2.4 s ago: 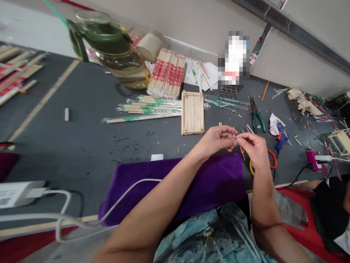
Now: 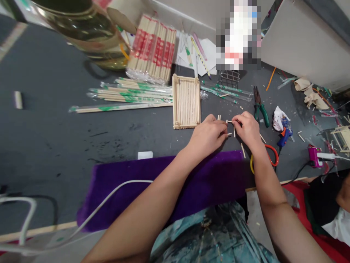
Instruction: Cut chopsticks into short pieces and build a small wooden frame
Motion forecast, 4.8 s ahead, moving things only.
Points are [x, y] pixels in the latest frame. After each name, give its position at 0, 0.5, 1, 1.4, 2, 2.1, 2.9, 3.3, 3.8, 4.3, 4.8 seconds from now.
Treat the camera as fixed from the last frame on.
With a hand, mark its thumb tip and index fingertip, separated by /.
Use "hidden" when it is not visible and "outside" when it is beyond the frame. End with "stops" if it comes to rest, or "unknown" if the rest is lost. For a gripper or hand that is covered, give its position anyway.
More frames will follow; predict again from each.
left hand: [226, 134]/[224, 138] [226, 135]/[224, 139] [226, 135]/[224, 139] [226, 135]/[224, 140] [227, 136]/[224, 140] [226, 136]/[224, 140] [226, 135]/[224, 140] [226, 135]/[224, 140] [227, 133]/[226, 137] [226, 131]/[228, 129] [224, 135]/[227, 126]
right hand: [235, 120]/[232, 123] [234, 120]/[230, 124] [237, 122]/[237, 126] [234, 125]/[234, 126] [234, 126]/[234, 127] [235, 126]/[234, 127] [232, 120]/[229, 125] [233, 120]/[229, 124] [230, 130]/[227, 133] [236, 131]/[234, 135] [233, 132]/[231, 136]

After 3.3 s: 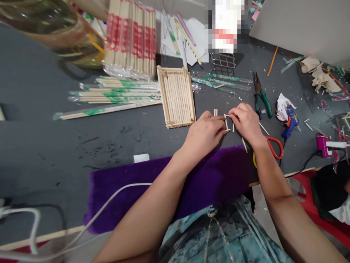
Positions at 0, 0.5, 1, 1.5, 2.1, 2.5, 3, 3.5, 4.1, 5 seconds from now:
left hand: [225, 130]/[223, 135] [226, 128]/[225, 132] [225, 126]/[227, 123] [223, 130]/[226, 120] [222, 130]/[226, 121] stops
right hand: [232, 113]/[229, 117] [229, 124]/[226, 128] [235, 124]/[234, 129] [233, 126]/[231, 130] [233, 127]/[232, 131] [233, 128]/[231, 132] [240, 124]/[240, 128] [233, 129]/[232, 132] [240, 126]/[240, 130] [238, 125]/[237, 129]

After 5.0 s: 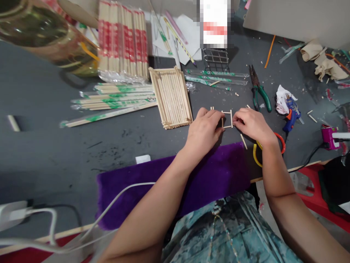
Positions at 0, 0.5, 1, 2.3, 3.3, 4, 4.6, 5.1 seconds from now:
left hand: [221, 126]/[224, 120] [225, 127]/[227, 126] [226, 127]/[228, 128] [221, 128]/[224, 127] stops
right hand: [236, 121]/[235, 125] [236, 120]/[235, 124] [236, 119]/[236, 123] [235, 117]/[232, 117] [231, 118]/[226, 118] [227, 111]/[225, 113] [239, 111]/[237, 114] [235, 120]/[236, 123]

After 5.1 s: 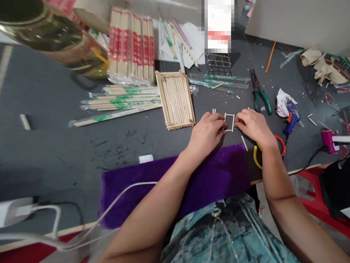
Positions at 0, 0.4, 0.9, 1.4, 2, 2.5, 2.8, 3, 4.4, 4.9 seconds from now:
scissors with red and yellow handles: [264, 142] [264, 142] [264, 142] [264, 142] [262, 137] [262, 136] [269, 138] [280, 142] [250, 148] [253, 147]
very short chopstick piece: [229, 131] [229, 130] [229, 131] [229, 131] [230, 130] [230, 129] [230, 122] [230, 119] [231, 129] [230, 127]
left hand: [224, 129]/[226, 130] [224, 129]/[227, 130] [224, 130]/[228, 132] [224, 129]/[228, 130] [227, 128]/[228, 130] [228, 128]/[228, 130] [227, 122]/[227, 124] [230, 121]/[230, 120] [238, 130]/[232, 135] [238, 131]/[234, 133]
right hand: [236, 122]/[237, 125] [236, 122]/[236, 125] [236, 122]/[236, 126] [240, 119]/[241, 123] [264, 153]/[264, 138] [266, 147]/[268, 133] [268, 151]/[274, 135] [269, 156]/[269, 145] [247, 159]/[251, 143] [247, 157]/[254, 139]

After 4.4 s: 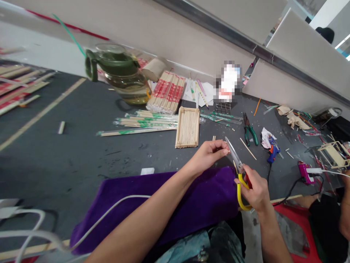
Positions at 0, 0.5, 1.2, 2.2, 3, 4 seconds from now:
scissors with red and yellow handles: [240, 169] [243, 169] [249, 166] [238, 162] [253, 173] [257, 176]
very short chopstick piece: [227, 150] [227, 149] [229, 149] [219, 147] [216, 141] [222, 157]
left hand: [232, 151]/[227, 156] [232, 152]/[229, 154] [232, 151]/[229, 152] [232, 151]/[226, 153] [221, 141]/[218, 139] [217, 162]/[220, 156]
right hand: [237, 181]/[241, 166] [238, 179]/[244, 163] [240, 174]/[248, 160] [231, 170]/[237, 158] [255, 184]/[255, 172] [226, 161]/[224, 164]

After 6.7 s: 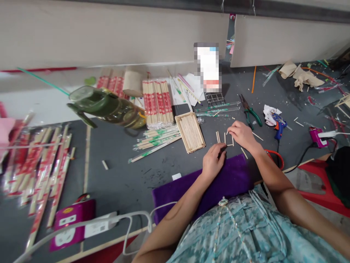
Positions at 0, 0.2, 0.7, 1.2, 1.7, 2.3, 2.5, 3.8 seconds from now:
very short chopstick piece: [230, 145] [230, 145] [229, 145] [227, 147] [222, 147] [221, 150] [222, 149] [222, 147]
long bare chopstick section: [255, 134] [255, 134] [255, 134] [255, 134] [255, 134] [252, 131] [251, 132] [247, 131]
left hand: [223, 152]/[226, 146] [223, 152]/[226, 146] [214, 149]/[218, 149] [215, 149]/[219, 149] [222, 148]/[221, 145] [219, 149]/[218, 149] [219, 148]/[218, 147] [221, 144]/[221, 144]
right hand: [231, 131]/[228, 133] [227, 130]/[226, 133] [231, 141]/[231, 144] [230, 147]/[229, 147] [225, 148]/[224, 149] [258, 132]/[256, 135] [259, 132]/[257, 135] [251, 132]/[251, 136]

